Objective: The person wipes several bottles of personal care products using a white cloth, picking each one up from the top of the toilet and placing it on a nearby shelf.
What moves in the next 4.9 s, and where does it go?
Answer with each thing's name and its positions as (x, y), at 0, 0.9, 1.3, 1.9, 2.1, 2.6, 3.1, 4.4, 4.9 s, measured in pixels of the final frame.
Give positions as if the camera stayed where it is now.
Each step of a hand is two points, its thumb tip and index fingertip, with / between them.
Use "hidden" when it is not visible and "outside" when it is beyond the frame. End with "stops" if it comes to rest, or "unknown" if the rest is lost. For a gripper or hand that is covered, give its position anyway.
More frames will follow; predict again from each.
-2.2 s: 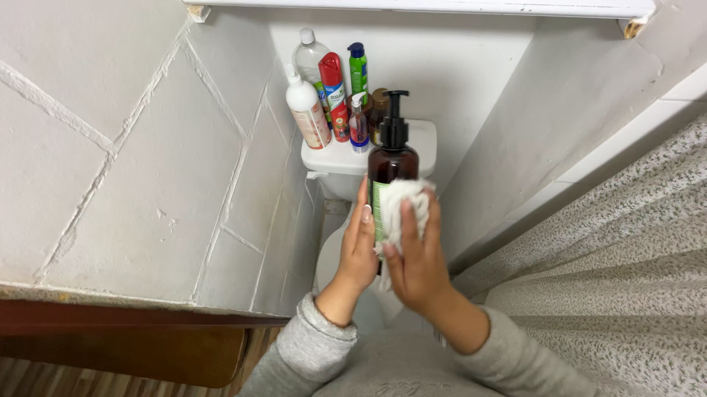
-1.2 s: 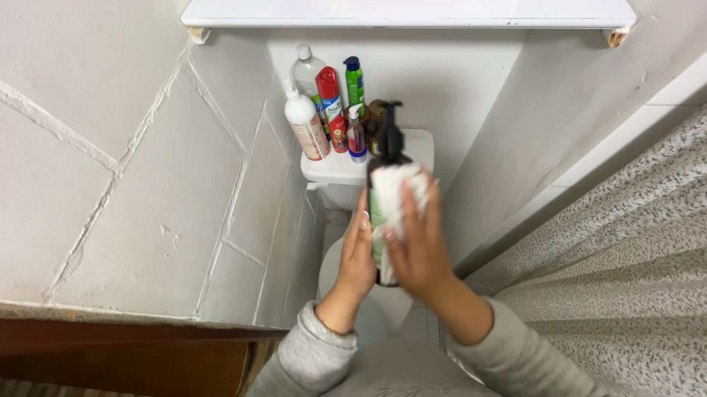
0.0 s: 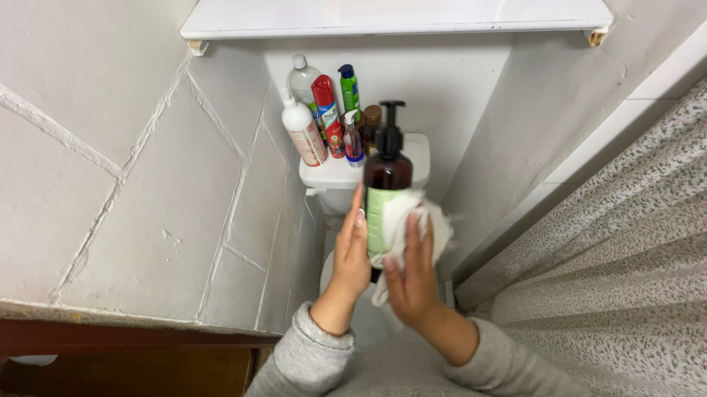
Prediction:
brown pump bottle with green label: (387, 203) (400, 211) (405, 208) (394, 204) (408, 229) (402, 217) (401, 214) (386, 216) (383, 220)
white cloth: (414, 229) (420, 229) (429, 235) (400, 219) (427, 182) (420, 180) (427, 182) (401, 189) (403, 188)
left hand: (363, 216)/(370, 185) (376, 223)/(378, 189) (382, 221)/(372, 184) (380, 218)/(376, 184) (400, 235)/(384, 193) (394, 224)/(374, 185) (394, 222)/(375, 182) (376, 220)/(364, 186) (369, 224)/(363, 191)
right hand: (395, 249)/(426, 205) (404, 247)/(440, 204) (410, 245)/(427, 190) (396, 254)/(399, 212) (431, 204)/(443, 162) (421, 207)/(436, 166) (424, 208)/(439, 166) (400, 217)/(416, 176) (403, 208)/(421, 167)

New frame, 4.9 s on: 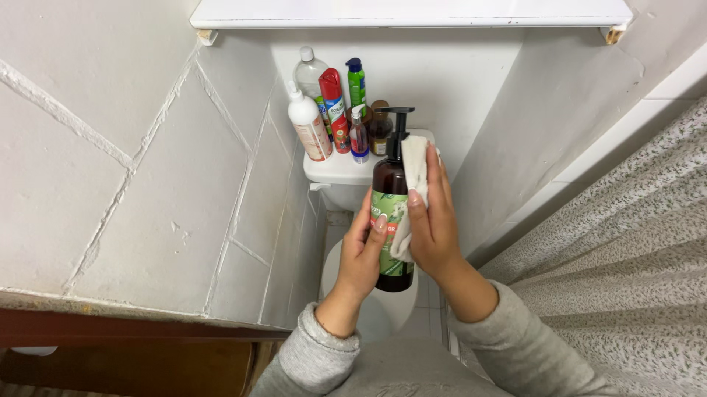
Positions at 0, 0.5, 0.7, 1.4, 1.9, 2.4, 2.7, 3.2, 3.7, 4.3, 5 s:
brown pump bottle with green label: (392, 214) (402, 216) (380, 198) (390, 210) (397, 214) (392, 216) (387, 199) (386, 202) (393, 210) (406, 208) (378, 201)
white cloth: (414, 182) (433, 174) (398, 212) (412, 185) (421, 174) (415, 174) (411, 207) (407, 196) (415, 190) (438, 186) (406, 286)
left hand: (379, 218)/(371, 184) (390, 224)/(380, 186) (376, 212)/(366, 173) (382, 217)/(369, 179) (388, 220)/(374, 183) (383, 222)/(370, 184) (381, 215)/(367, 175) (382, 217)/(367, 181) (387, 221)/(372, 184) (394, 218)/(379, 178) (363, 202)/(389, 174)
right hand: (414, 202)/(433, 160) (433, 186)/(452, 145) (395, 233)/(415, 192) (408, 209)/(430, 167) (415, 206)/(433, 166) (416, 203)/(433, 159) (407, 237)/(412, 199) (404, 227)/(411, 185) (415, 219)/(425, 177) (435, 201)/(437, 165) (419, 252)/(392, 223)

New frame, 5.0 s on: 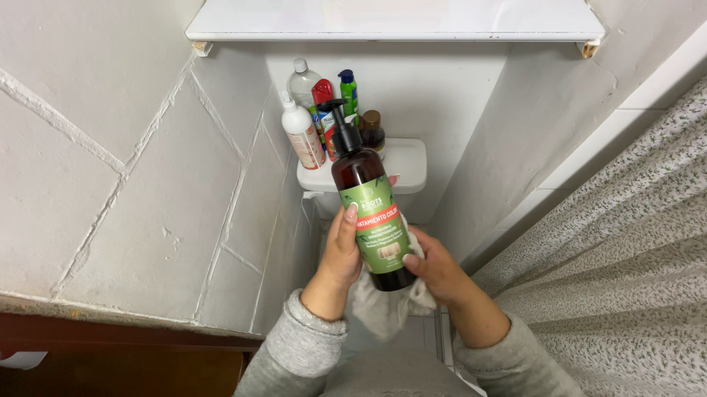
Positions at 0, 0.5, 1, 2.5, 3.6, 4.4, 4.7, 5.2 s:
brown pump bottle with green label: (369, 205) (385, 221) (389, 222) (388, 238) (303, 226) (316, 227) (312, 230) (341, 252)
white cloth: (395, 289) (411, 202) (411, 190) (416, 204) (384, 218) (376, 225) (369, 228) (349, 216)
left hand: (354, 206)/(379, 180) (384, 228)/(377, 191) (379, 225)/(374, 192) (378, 248)/(360, 210) (279, 219)/(301, 202) (291, 219)/(330, 221) (287, 220)/(320, 218) (331, 255)/(341, 228)
right hand: (409, 255)/(383, 228) (404, 236)/(415, 194) (409, 218)/(410, 184) (423, 220)/(410, 186) (413, 191)/(386, 178) (395, 184)/(361, 174) (399, 204)/(363, 191) (357, 210)/(360, 173)

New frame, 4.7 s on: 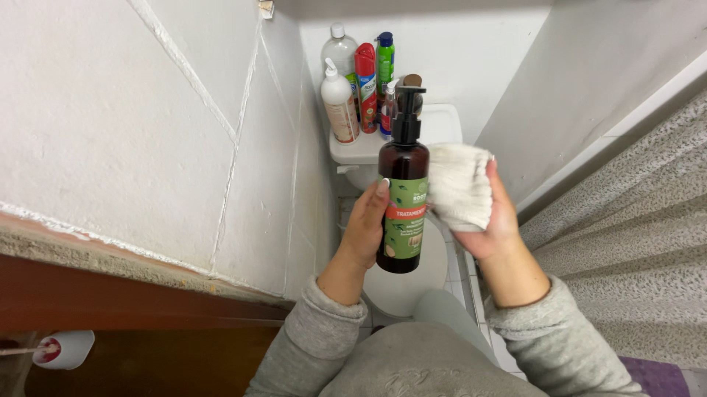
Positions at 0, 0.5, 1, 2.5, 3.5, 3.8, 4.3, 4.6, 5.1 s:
brown pump bottle with green label: (403, 193) (439, 211) (433, 195) (438, 191) (446, 225) (438, 214) (436, 185) (433, 185) (424, 187)
white cloth: (458, 186) (447, 174) (461, 178) (460, 170) (449, 165) (454, 167) (474, 174) (492, 164) (482, 151)
left hand: (381, 185)/(406, 181) (433, 214)/(427, 190) (451, 213)/(419, 172) (448, 209)/(427, 179) (426, 203)/(449, 212) (433, 198)/(443, 200) (441, 199)/(420, 168) (435, 196)/(419, 164) (441, 212)/(417, 165)
right hand: (494, 158)/(446, 150) (466, 164)/(449, 131) (448, 149)/(462, 125) (443, 152)/(448, 126) (489, 159)/(446, 150) (454, 158)/(453, 160) (463, 172)/(440, 167) (549, 121)/(491, 121) (474, 141)/(481, 118)

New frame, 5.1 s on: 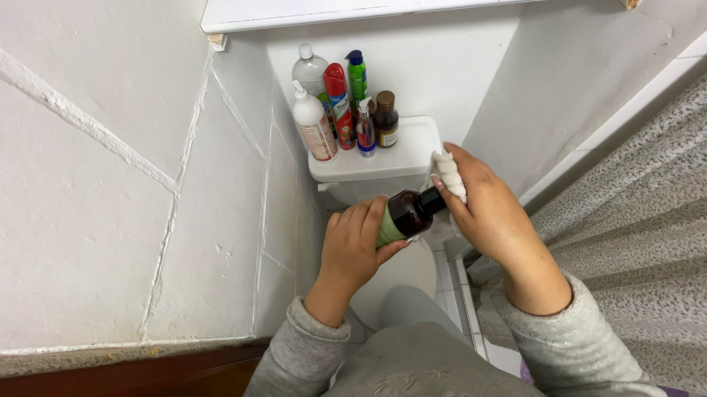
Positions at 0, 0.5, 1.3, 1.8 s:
brown pump bottle with green label: (391, 219) (395, 233) (384, 213) (377, 204)
white cloth: (446, 185) (466, 209) (464, 153) (444, 183)
left hand: (410, 244)/(383, 197) (411, 257)/(385, 206) (399, 231)/(369, 188) (377, 207)/(370, 180)
right hand: (436, 177)/(445, 151) (471, 136)/(445, 166) (510, 148)/(458, 130) (495, 165)/(452, 148)

